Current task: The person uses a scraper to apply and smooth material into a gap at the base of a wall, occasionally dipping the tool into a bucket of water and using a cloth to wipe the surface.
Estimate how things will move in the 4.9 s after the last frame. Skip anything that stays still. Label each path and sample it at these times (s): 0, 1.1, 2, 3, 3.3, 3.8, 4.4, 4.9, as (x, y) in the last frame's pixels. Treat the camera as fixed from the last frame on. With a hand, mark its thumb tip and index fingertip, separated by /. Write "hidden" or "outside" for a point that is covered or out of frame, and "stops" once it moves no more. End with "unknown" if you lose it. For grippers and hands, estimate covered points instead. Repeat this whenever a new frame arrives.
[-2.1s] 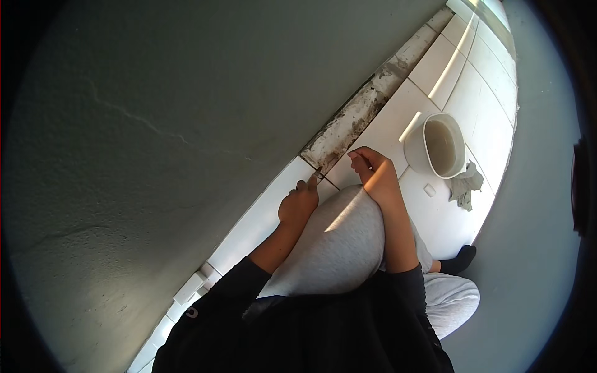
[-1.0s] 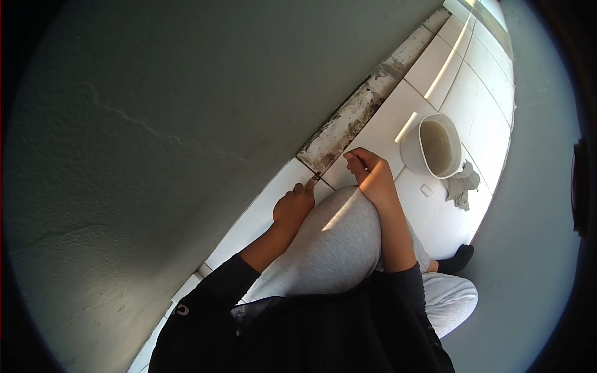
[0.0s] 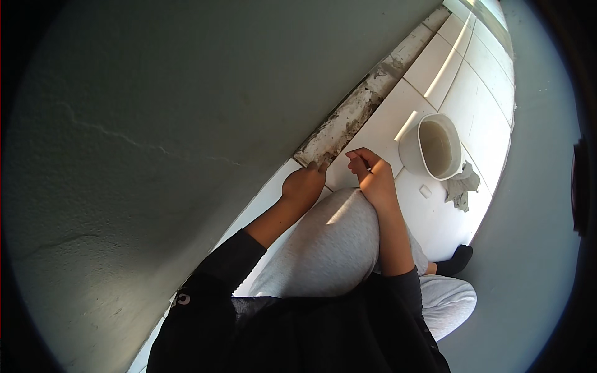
small metal scraper knife: (326, 164) (320, 168) (315, 168) (307, 156) (306, 157) (298, 160) (305, 150) (312, 141)
left hand: (312, 179)/(324, 161) (304, 186)/(313, 168) (298, 190)/(305, 172) (297, 180)/(300, 161) (296, 178)/(299, 159) (287, 185)/(291, 165) (293, 178)/(297, 155) (304, 167)/(305, 149)

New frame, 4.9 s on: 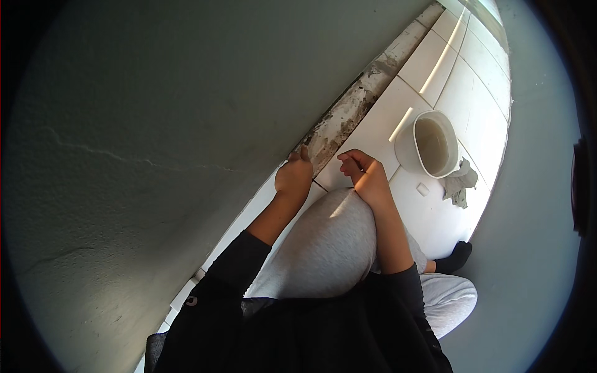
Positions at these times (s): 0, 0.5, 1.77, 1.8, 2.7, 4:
left hand: (300, 169)/(300, 151) (305, 162)/(305, 143) (307, 162)/(307, 143) (308, 159)/(308, 140) (303, 164)/(304, 146) (295, 170)/(297, 149)

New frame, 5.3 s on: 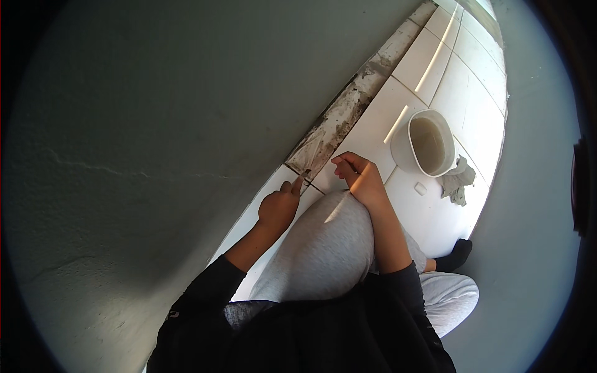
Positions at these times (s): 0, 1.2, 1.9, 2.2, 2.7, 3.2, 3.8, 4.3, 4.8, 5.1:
small metal scraper knife: (305, 174) (335, 141) (338, 137) (333, 143) (322, 154) (316, 159) (314, 152) (312, 143) (306, 147) (323, 122)
left hand: (289, 197)/(299, 175) (321, 163)/(328, 145) (323, 158)/(330, 140) (319, 166)/(324, 150) (311, 175)/(316, 157) (302, 181)/(309, 162) (302, 175)/(305, 157) (303, 166)/(305, 148) (299, 171)/(300, 154) (315, 146)/(316, 128)
right hand: (340, 164)/(335, 164) (347, 161)/(342, 162) (347, 160)/(342, 161) (355, 158)/(355, 150) (357, 158)/(361, 145) (355, 158)/(359, 144) (353, 159)/(353, 146) (349, 159)/(349, 148) (348, 159)/(347, 150) unknown

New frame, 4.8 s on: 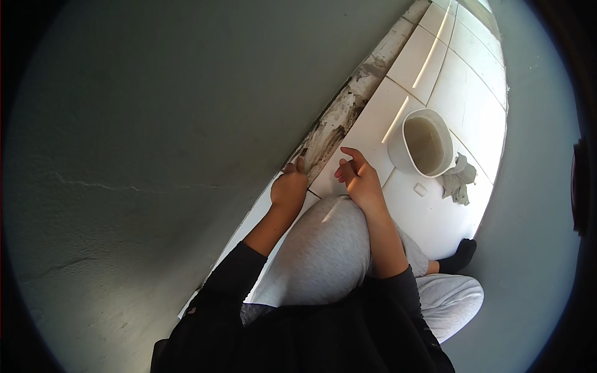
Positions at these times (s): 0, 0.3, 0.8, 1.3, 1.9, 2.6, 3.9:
small metal scraper knife: (303, 153) (319, 128) (312, 128) (308, 129) (305, 137) (288, 165) (316, 169)
left hand: (297, 178)/(297, 160) (312, 151)/(312, 134) (310, 144)/(308, 129) (302, 153)/(302, 135) (297, 162)/(298, 143) (283, 188)/(285, 167) (313, 159)/(316, 143)

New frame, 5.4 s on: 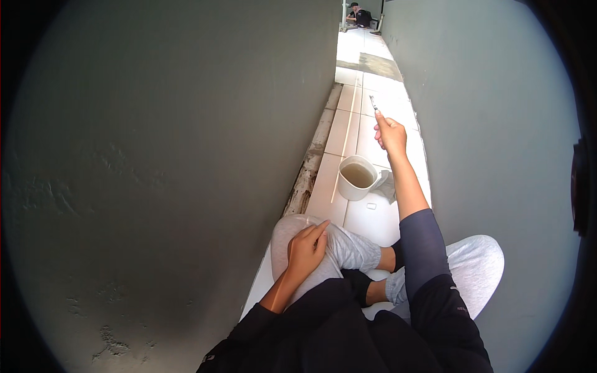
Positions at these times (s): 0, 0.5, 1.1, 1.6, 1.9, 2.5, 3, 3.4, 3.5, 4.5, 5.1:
small metal scraper knife: (376, 109) (359, 181) (358, 170) (302, 197) (298, 198) (295, 197) (302, 184) (295, 192) (295, 196) (301, 186) (296, 190)
left hand: (324, 232)/(328, 221) (333, 228)/(332, 228) (360, 251)/(353, 254) (324, 240)/(321, 244) (306, 232)/(302, 237) (330, 228)/(327, 237) (336, 206)/(333, 217) (331, 229)/(325, 236) (329, 236)/(323, 241) (321, 237)/(314, 242) (319, 237)/(313, 241)
right hand: (378, 114)/(376, 131) (366, 180)/(365, 183) (358, 177)/(357, 171) (312, 203)/(309, 199) (307, 206)/(303, 200) (307, 203)/(302, 198) (309, 198)/(306, 192) (310, 201)/(305, 195) (308, 203)/(303, 196) (311, 198)/(305, 192) (307, 198)/(303, 193)

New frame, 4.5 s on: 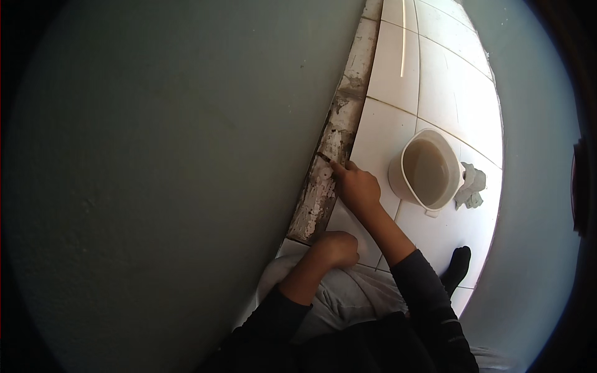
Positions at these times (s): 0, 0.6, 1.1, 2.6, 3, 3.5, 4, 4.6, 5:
small metal scraper knife: (326, 159) (318, 166) (316, 178) (322, 155) (318, 176) (323, 169) (314, 189) (328, 172) (342, 150)
left hand: (351, 255)/(340, 255) (349, 254)/(339, 252) (350, 255)/(341, 254) (351, 255)/(342, 253) (353, 256)/(344, 255) (355, 257)/(346, 255) (352, 259)/(342, 258) (352, 259)/(344, 258) (344, 243)/(336, 242)
right hand: (343, 183)/(333, 168) (335, 183)/(330, 172) (337, 195)/(327, 180) (340, 172)/(334, 160) (341, 194)/(329, 181) (343, 190)/(331, 179) (339, 203)/(325, 191) (348, 190)/(339, 179) (348, 177)/(345, 163)

